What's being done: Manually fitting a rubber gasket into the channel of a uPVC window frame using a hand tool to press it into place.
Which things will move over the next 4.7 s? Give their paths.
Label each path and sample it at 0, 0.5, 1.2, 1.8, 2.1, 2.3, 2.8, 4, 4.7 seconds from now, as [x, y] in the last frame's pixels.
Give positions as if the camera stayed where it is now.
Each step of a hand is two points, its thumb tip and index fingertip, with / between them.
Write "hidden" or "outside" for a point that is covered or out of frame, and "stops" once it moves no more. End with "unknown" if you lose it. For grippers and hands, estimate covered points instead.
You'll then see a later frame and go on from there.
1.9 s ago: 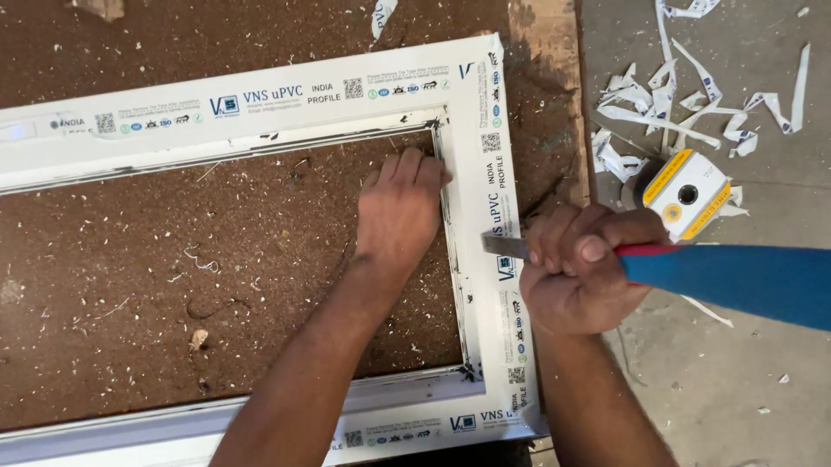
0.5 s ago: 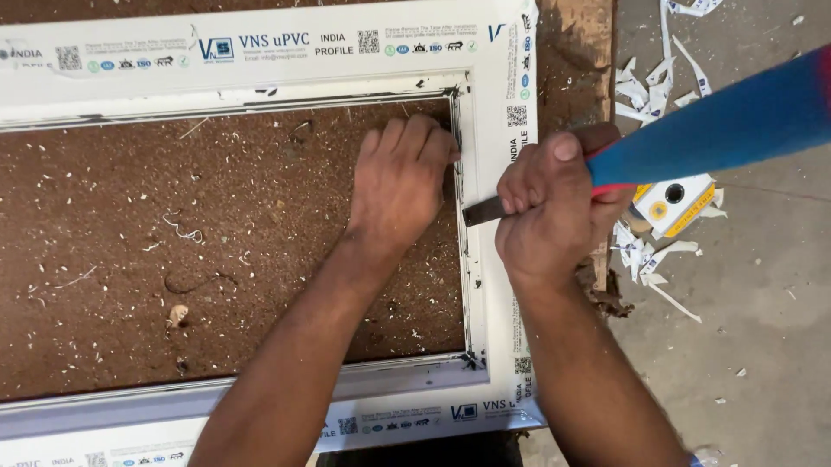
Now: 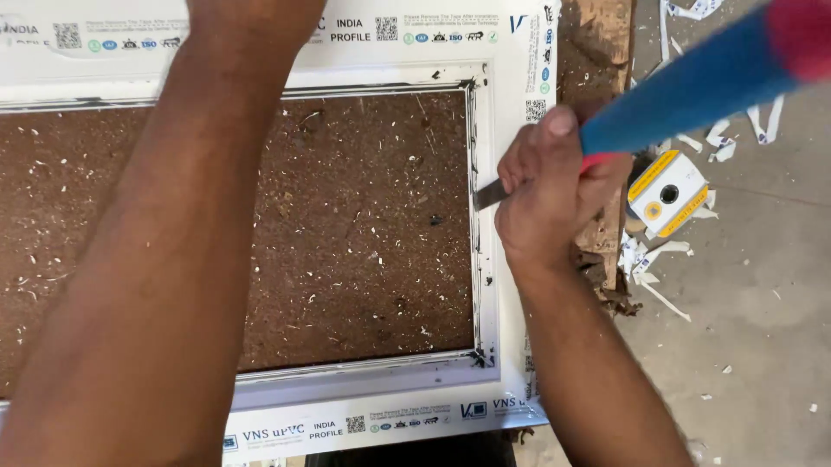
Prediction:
chisel with blue and red handle: [597, 140] [604, 108] [704, 197] [626, 208] [633, 212] [634, 209] [630, 213] [629, 213] [646, 211]
right hand: [567, 118]/[562, 156] [568, 70]/[563, 116] [681, 175]/[633, 205] [595, 185]/[584, 196] [601, 191]/[590, 196] [604, 192]/[593, 198] [598, 196]/[585, 207] [591, 191]/[585, 201] [618, 193]/[591, 228]

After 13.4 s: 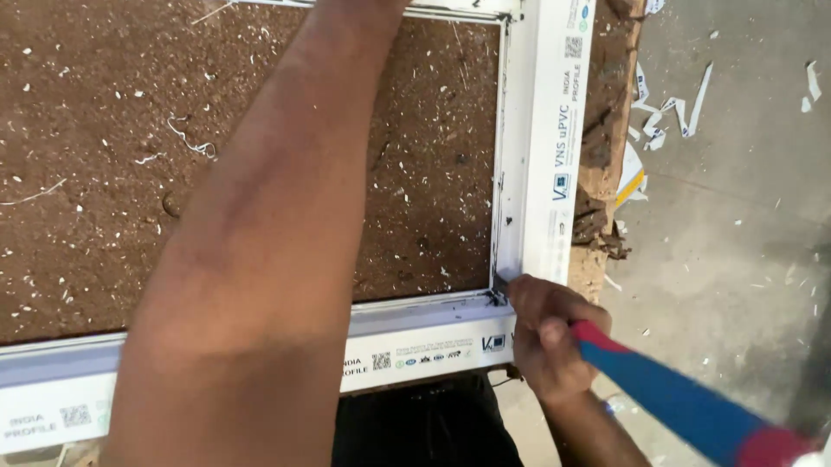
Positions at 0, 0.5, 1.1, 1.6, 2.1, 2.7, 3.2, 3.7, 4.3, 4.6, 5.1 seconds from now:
chisel with blue and red handle: [595, 346] [740, 387] [685, 337] [620, 337] [619, 372] [640, 322] outside outside [617, 168] [579, 182] [590, 177]
right hand: [563, 329]/[558, 338] [735, 390]/[680, 390] [675, 338]/[624, 343] [590, 327]/[556, 324] [577, 336]/[575, 353] [584, 316]/[604, 336] outside outside/[778, 360] [575, 151]/[584, 146] [544, 163]/[556, 154] [545, 167]/[558, 157]

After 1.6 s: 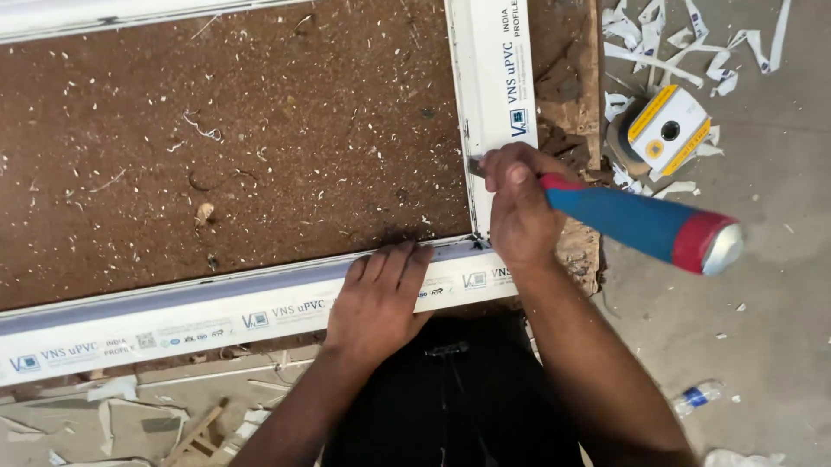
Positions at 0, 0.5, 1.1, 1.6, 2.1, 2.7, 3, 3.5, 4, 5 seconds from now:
chisel with blue and red handle: [561, 193] [570, 235] [576, 173] [735, 422] outside [536, 26] [508, 51] [515, 43] [579, 8] outside
left hand: [434, 303]/[425, 245] [429, 301]/[429, 245] [430, 311]/[414, 246] [487, 234]/[474, 205] [497, 216]/[481, 208] [434, 137]/[420, 110] [409, 65]/[383, 11] [416, 74]/[383, 4] [419, 90]/[393, 19] [350, 50]/outside
right hand: [518, 176]/[510, 199] [524, 202]/[534, 229] [526, 179]/[550, 199] [703, 403]/[691, 395] [824, 210]/[736, 196] [500, 22]/[505, 14] [481, 45]/[488, 33] [478, 44]/[496, 39] outside/[543, 17] outside

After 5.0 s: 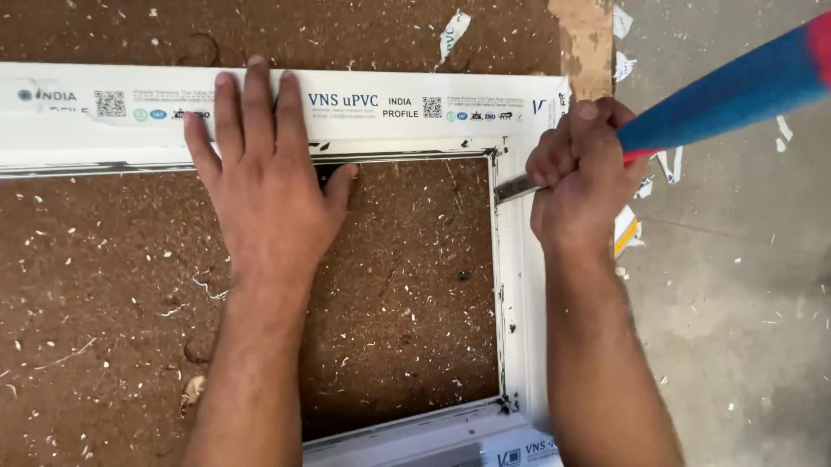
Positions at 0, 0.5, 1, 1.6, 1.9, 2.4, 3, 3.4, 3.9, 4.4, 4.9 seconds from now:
chisel with blue and red handle: [634, 140] [618, 52] [546, 152] [697, 173] [675, 148] [691, 136] [690, 138] [693, 137] [724, 149] [649, 156] [475, 214]
left hand: [356, 164]/[283, 72] [374, 162]/[303, 66] [378, 157]/[308, 52] [383, 155]/[317, 53] [480, 160]/[473, 156] [508, 146]/[498, 143] [521, 203]/[509, 188] [538, 210]/[544, 201] [460, 102]/[438, 72] [484, 79]/[435, 58] [471, 76]/[431, 54]
right hand: [587, 102]/[593, 131] [572, 57]/[574, 76] [507, 129]/[529, 138] [726, 143]/[681, 146] [701, 122]/[668, 133] [720, 110]/[672, 110] [710, 115]/[675, 126] [720, 108]/[686, 121] [709, 118]/[675, 140] [617, 127]/[623, 138] [432, 187]/[459, 193]

